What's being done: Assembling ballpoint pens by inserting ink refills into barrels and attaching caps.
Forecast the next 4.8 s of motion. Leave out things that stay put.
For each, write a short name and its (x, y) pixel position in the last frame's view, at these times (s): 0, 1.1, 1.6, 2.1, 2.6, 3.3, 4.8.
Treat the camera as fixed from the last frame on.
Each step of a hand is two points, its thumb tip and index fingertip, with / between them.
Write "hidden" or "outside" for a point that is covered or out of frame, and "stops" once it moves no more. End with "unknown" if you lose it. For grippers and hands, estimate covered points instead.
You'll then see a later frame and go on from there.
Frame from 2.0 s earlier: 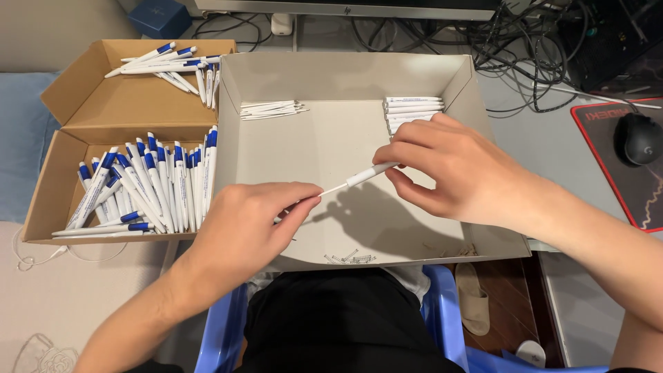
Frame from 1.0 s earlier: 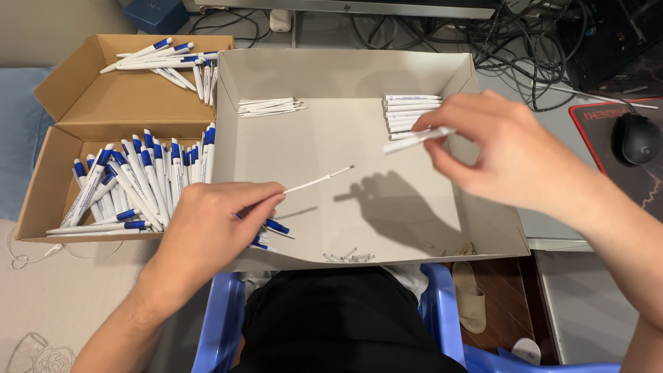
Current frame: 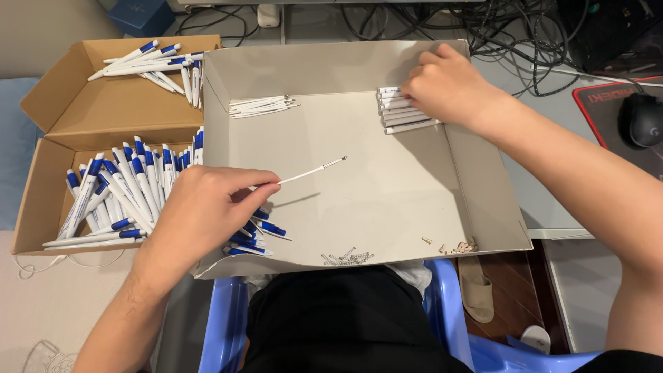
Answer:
thin white ink refill: (311, 172) (327, 174) (319, 159) (267, 105) (263, 106) hidden hidden
small metal spring: (334, 163) (353, 170) (365, 153) (370, 171) (356, 199) (345, 237) hidden
left hand: (271, 188)/(276, 189) (288, 182)/(288, 181) (286, 170)/(288, 174) (221, 104)/(232, 105) (223, 108)/(233, 114) (145, 171)/(147, 148) (193, 118)/(165, 110)
right hand: (410, 95)/(422, 98) (364, 139)/(362, 172) (373, 157)/(378, 163) (377, 175)/(373, 174) (368, 197)/(371, 202) (355, 224)/(362, 226) (376, 139)/(359, 130)

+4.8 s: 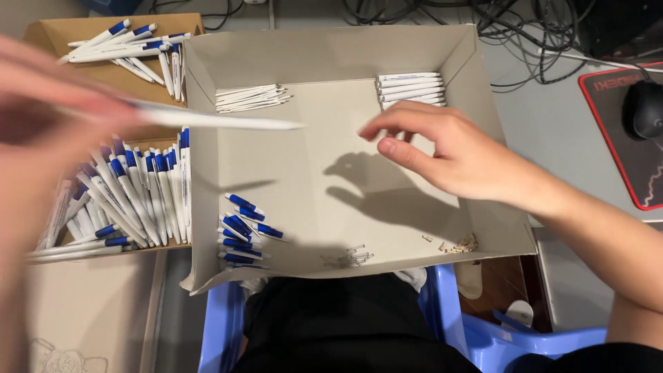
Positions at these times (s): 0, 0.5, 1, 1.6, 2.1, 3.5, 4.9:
white pen barrel: (228, 122) (369, 179) (374, 166) (371, 168) (369, 162) (368, 168) (371, 171)
blue pen cap with white clip: (119, 107) (319, 177) (327, 172) (332, 170) (329, 166) (332, 170) (334, 174)
left hand: (189, 131)/(158, 123) (330, 189)/(323, 173) (327, 181)/(336, 167) (332, 181)/(330, 173) (332, 173)/(330, 175) (322, 173)/(336, 166) (326, 176)/(339, 169)
right hand: (380, 149)/(362, 139) (378, 183)/(362, 186) (385, 167)/(373, 174) (383, 161)/(384, 182) (377, 161)/(376, 172) (375, 165)/(373, 174) (374, 172)/(377, 176)

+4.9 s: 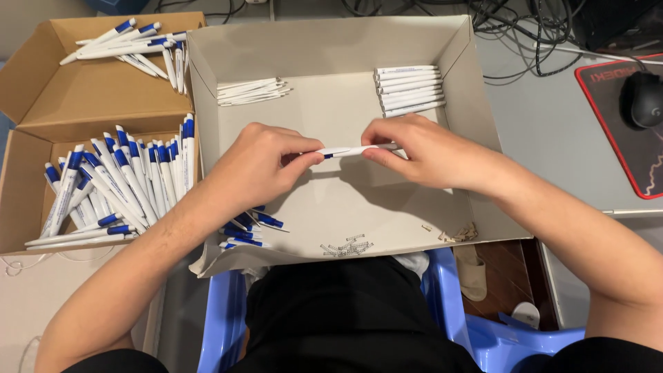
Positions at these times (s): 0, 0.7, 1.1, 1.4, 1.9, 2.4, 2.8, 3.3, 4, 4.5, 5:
white pen barrel: (365, 149) (361, 152) (369, 152) (369, 155) (370, 155) (370, 155) (371, 155) (376, 143) (375, 145) (375, 158) (377, 155)
blue pen cap with white clip: (326, 153) (329, 155) (329, 155) (331, 158) (332, 157) (332, 158) (333, 158) (326, 149) (325, 160) (327, 176) (311, 170)
left hand: (318, 155)/(331, 148) (318, 157)/(333, 150) (318, 157)/(334, 150) (319, 159)/(334, 152) (319, 160)/(335, 154) (318, 159)/(334, 155) (318, 159)/(334, 154) (311, 153)/(322, 149) (316, 166)/(332, 156) (328, 190)/(333, 173) (318, 174)/(328, 169)
right hand: (368, 151)/(371, 156) (364, 150)/(367, 160) (368, 157)/(364, 152) (369, 157)/(371, 161) (371, 159)/(370, 161) (369, 158)/(368, 161) (368, 160)/(369, 162) (376, 153)/(373, 142) (376, 154)/(368, 148) (367, 165)/(359, 166) (378, 162)/(372, 159)

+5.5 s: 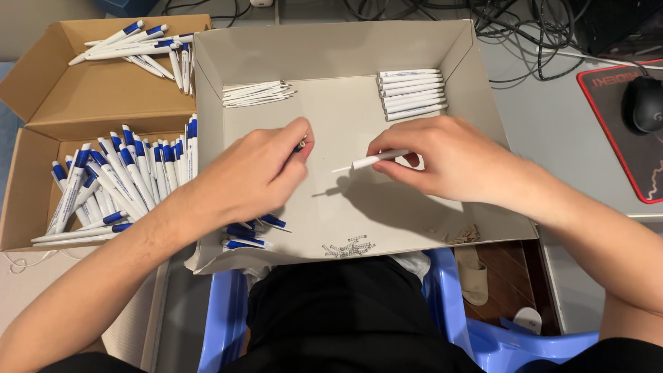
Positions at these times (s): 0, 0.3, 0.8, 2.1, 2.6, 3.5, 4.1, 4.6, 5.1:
white pen barrel: (379, 157) (375, 162) (401, 151) (399, 74) (399, 74) (406, 71) stops
blue pen cap with white clip: (299, 146) (304, 159) (252, 162) (233, 152) (233, 152) (218, 143) (218, 136) (208, 126) (198, 115)
thin white ink refill: (343, 169) (344, 173) (329, 164) (315, 148) (314, 148) (298, 142) (294, 126) (284, 127) (261, 89)
small metal spring: hidden hidden (353, 159) (337, 141) (337, 141) (352, 147) (347, 238) hidden hidden
left hand: (301, 159)/(299, 163) (335, 175)/(305, 171) (285, 173)/(257, 174) (269, 161)/(236, 159) (268, 163)/(236, 161) (256, 152)/(225, 154) (250, 142)/(220, 146) (244, 143)/(222, 147) (229, 130)/(207, 125)
right hand: (381, 161)/(376, 163) (374, 173)/(369, 166) (400, 162)/(394, 152) (426, 66)/(421, 76) (408, 75)/(415, 71) (360, 151)/(363, 157) (356, 237)/(361, 239) (309, 128)/(302, 104) (297, 91)/(295, 95)

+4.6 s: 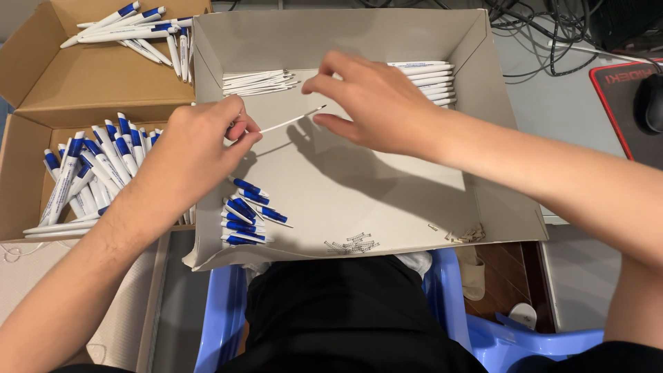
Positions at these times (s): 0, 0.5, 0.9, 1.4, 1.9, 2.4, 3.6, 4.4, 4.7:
blue pen cap with white clip: (214, 117) (204, 105) (218, 120) (239, 125) (326, 139) (331, 134) (258, 194) hidden hidden
thin white ink refill: (292, 119) (266, 78) (252, 79) hidden hidden hidden hidden hidden hidden
left hand: (250, 135)/(228, 140) (235, 121)/(213, 116) (216, 138)/(246, 112) (245, 133)/(250, 68) (315, 141)/(341, 126) (319, 140)/(332, 120) (221, 193)/(228, 199) (153, 141)/(164, 143) (137, 124)/(128, 125)
right hand: (318, 120)/(311, 96) (304, 81)/(302, 86) (285, 72)/(289, 77) (284, 82)/(286, 101) (337, 148)/(312, 144) (341, 153)/(327, 148) (389, 169)/(387, 178) (475, 206)/(474, 219) (473, 213)/(488, 216)

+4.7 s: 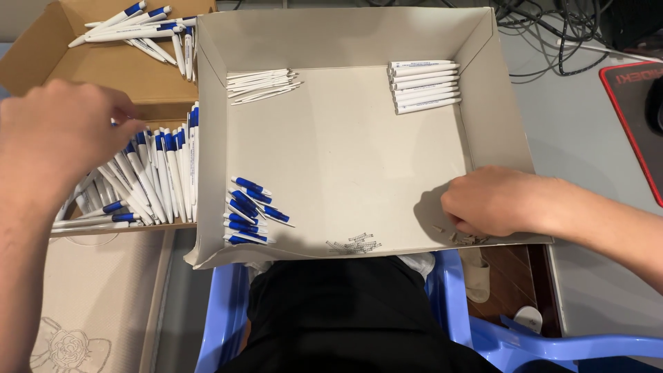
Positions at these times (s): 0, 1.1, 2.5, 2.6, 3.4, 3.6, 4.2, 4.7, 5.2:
white ballpoint pen with blue cap: hidden (132, 137) (360, 153) (362, 154) (362, 156) (359, 159) (360, 163) stops
left hand: (138, 122)/(129, 123) (94, 70)/(72, 67) (326, 163)/(331, 154) (324, 169)/(330, 150) (326, 167)/(329, 172) (322, 168)/(328, 163) (321, 173)/(325, 161) stops
right hand: (474, 215)/(490, 218) (428, 187)/(432, 188) (383, 151)/(381, 159) (383, 151)/(383, 163) (382, 152)/(395, 168) (380, 150)/(397, 170) (383, 165)/(385, 165) (382, 171)/(390, 168) (381, 173)/(387, 166)

